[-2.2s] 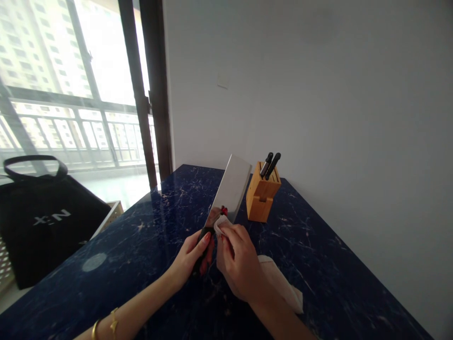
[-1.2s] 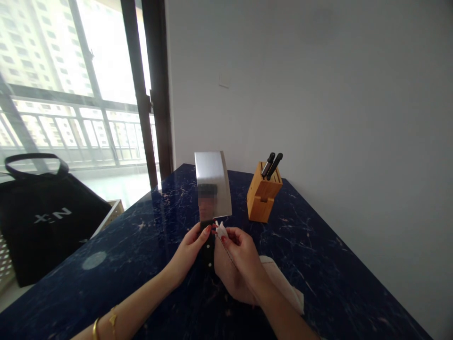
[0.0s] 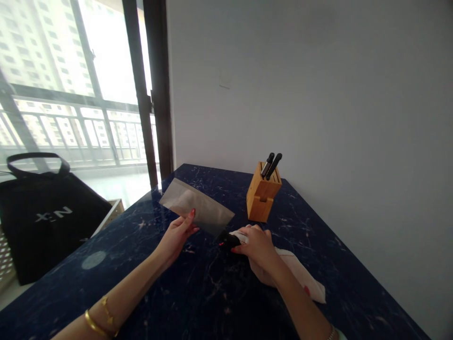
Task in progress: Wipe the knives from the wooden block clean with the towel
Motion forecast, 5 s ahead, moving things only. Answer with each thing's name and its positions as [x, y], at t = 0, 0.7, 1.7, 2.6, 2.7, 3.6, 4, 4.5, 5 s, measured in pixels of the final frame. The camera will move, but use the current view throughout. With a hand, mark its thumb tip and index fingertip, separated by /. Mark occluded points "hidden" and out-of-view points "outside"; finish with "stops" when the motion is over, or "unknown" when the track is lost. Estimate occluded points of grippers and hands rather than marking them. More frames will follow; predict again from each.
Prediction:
steel cleaver with black handle: [205, 212] [201, 213] [200, 212] [195, 209] [194, 210] [194, 210] [200, 213] stops
beige towel with red pattern: [290, 270] [286, 266] [250, 269] [256, 269] [257, 269] [255, 270] [247, 273] [275, 271] [251, 273]
left hand: [194, 213]/[199, 216] [197, 218]/[197, 213] [194, 217]/[192, 209] [185, 212]/[188, 209] [184, 212]/[186, 209] [185, 213]/[186, 208] [190, 218]/[193, 212] [191, 225]/[193, 220] [189, 222]/[191, 216]
right hand: [233, 250]/[233, 238] [237, 227]/[233, 222] [236, 231]/[227, 226] [248, 225]/[244, 227] [248, 226]/[242, 226] [246, 227]/[240, 225] [238, 236]/[229, 230] [237, 235]/[230, 231] [243, 231]/[237, 228]

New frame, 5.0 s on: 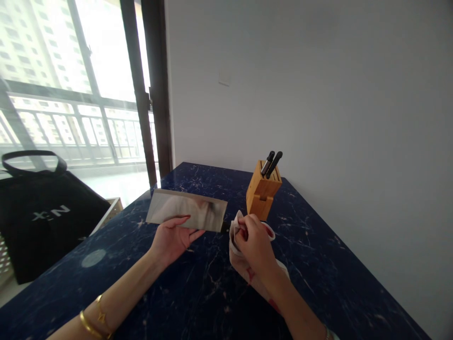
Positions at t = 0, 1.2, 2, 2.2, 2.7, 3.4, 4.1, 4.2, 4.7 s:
beige towel with red pattern: [251, 272] [271, 268] [244, 271] [253, 271] [242, 270] [240, 270] [242, 270] [248, 271] [244, 268]
right hand: [243, 230]/[237, 227] [234, 236]/[226, 230] [240, 231]/[233, 227] [248, 226]/[243, 225] [239, 233]/[234, 230] [235, 230]/[230, 230] [238, 231]/[232, 229] [243, 227]/[238, 226] [241, 228]/[236, 225]

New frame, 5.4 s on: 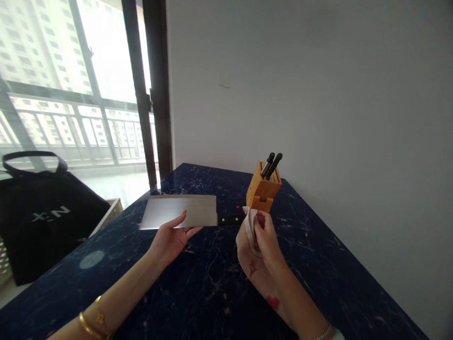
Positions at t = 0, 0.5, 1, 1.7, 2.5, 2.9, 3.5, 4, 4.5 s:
steel cleaver with black handle: [193, 212] [194, 213] [198, 216] [194, 219] [203, 211] [211, 196] [199, 207] [197, 213] [194, 215]
beige towel with red pattern: [258, 272] [261, 276] [259, 277] [256, 279] [257, 279] [255, 280] [254, 288] [252, 288] [242, 284]
left hand: [187, 215]/[191, 208] [188, 217]/[190, 210] [193, 220]/[199, 219] [189, 221]/[190, 222] [186, 210]/[191, 220] [208, 229]/[208, 234] [194, 216]/[197, 209] [196, 218]/[194, 211] [200, 220]/[197, 213]

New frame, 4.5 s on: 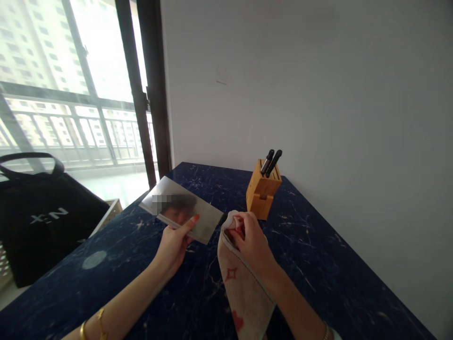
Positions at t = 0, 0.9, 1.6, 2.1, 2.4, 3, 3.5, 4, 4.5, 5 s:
steel cleaver with black handle: [193, 214] [196, 218] [197, 217] [194, 216] [196, 217] [194, 217] [186, 209] [185, 207] [179, 203] [194, 209]
left hand: [199, 220]/[196, 212] [204, 223]/[200, 212] [207, 227]/[207, 219] [199, 220]/[197, 215] [201, 221]/[199, 215] [199, 220]/[195, 212] [187, 213]/[183, 205] [188, 212]/[185, 206] [178, 207]/[175, 202] [185, 211]/[186, 204]
right hand: [236, 229]/[234, 219] [232, 227]/[225, 223] [231, 231]/[230, 229] [239, 225]/[237, 223] [236, 227]/[234, 225] [237, 228]/[233, 224] [249, 217]/[250, 214] [249, 218]/[251, 210] [238, 226]/[241, 212] [235, 225]/[235, 207]

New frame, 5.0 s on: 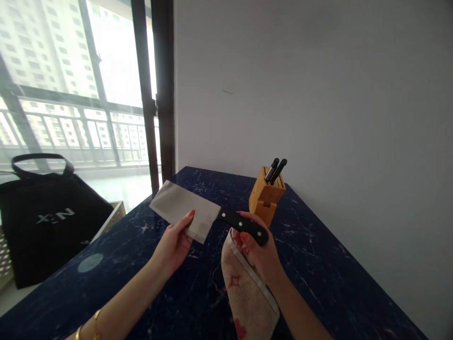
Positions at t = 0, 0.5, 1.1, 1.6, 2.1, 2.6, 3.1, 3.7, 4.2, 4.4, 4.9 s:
steel cleaver with black handle: [202, 214] [206, 217] [254, 220] [265, 232] [239, 236] [249, 229] [240, 209] [242, 193] [244, 190] [242, 190] [247, 190]
small black-handled knife with steel collar: [272, 170] [272, 170] [272, 170] [272, 170] [272, 170] [272, 170] [272, 170] [273, 170] [283, 153] [300, 137] [318, 141]
black-handled paring knife: [278, 171] [278, 171] [278, 171] [278, 171] [278, 171] [278, 171] [278, 171] [279, 171] [287, 156] [302, 145] [319, 151]
left hand: [193, 216]/[194, 209] [193, 218]/[196, 212] [227, 248]/[231, 267] [228, 250]/[227, 270] [241, 244]/[255, 286] [265, 257]/[269, 252] [247, 235]/[246, 250] [241, 200]/[240, 222] [243, 200]/[241, 220] [240, 199]/[239, 219] [244, 199]/[245, 221]
right hand: [242, 232]/[242, 214] [251, 227]/[246, 216] [306, 230]/[299, 219] [316, 247]/[310, 234] [270, 298]/[255, 278] [264, 294]/[246, 280] [284, 205]/[292, 189] [267, 167]/[265, 170] [281, 140]/[278, 151] [307, 114]/[300, 128] [327, 114]/[316, 131]

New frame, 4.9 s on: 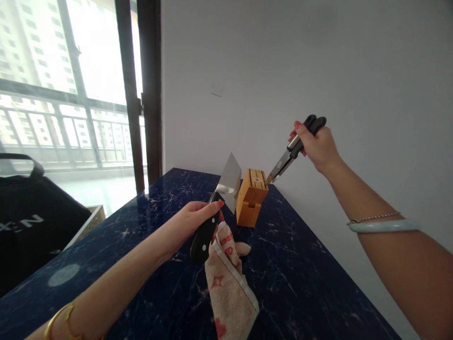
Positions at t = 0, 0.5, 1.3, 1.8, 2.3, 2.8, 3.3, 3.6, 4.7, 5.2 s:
steel cleaver with black handle: [226, 192] [234, 186] [237, 181] [236, 179] [235, 179] [235, 179] [237, 178] [234, 178] hidden [269, 151]
small black-handled knife with steel collar: [292, 146] [295, 143] [274, 160] [275, 167] [265, 174] stops
black-handled paring knife: [293, 156] [296, 154] [276, 168] [277, 181] [282, 182] [292, 161] [273, 174] stops
left hand: [223, 201]/[224, 222] [230, 186]/[231, 206] [228, 177]/[233, 185] [227, 174]/[230, 180] [224, 175]/[228, 184] [223, 175]/[227, 180] [223, 175]/[227, 182] [223, 174]/[225, 181] [218, 217]/[223, 251] [212, 243]/[205, 260]
right hand: [299, 123]/[291, 137] [303, 118]/[294, 133] [273, 143]/[272, 151] [273, 156]/[268, 160] [279, 158]/[275, 154] [299, 138]/[292, 144] [270, 159]/[269, 165] [277, 156]/[284, 146] unknown

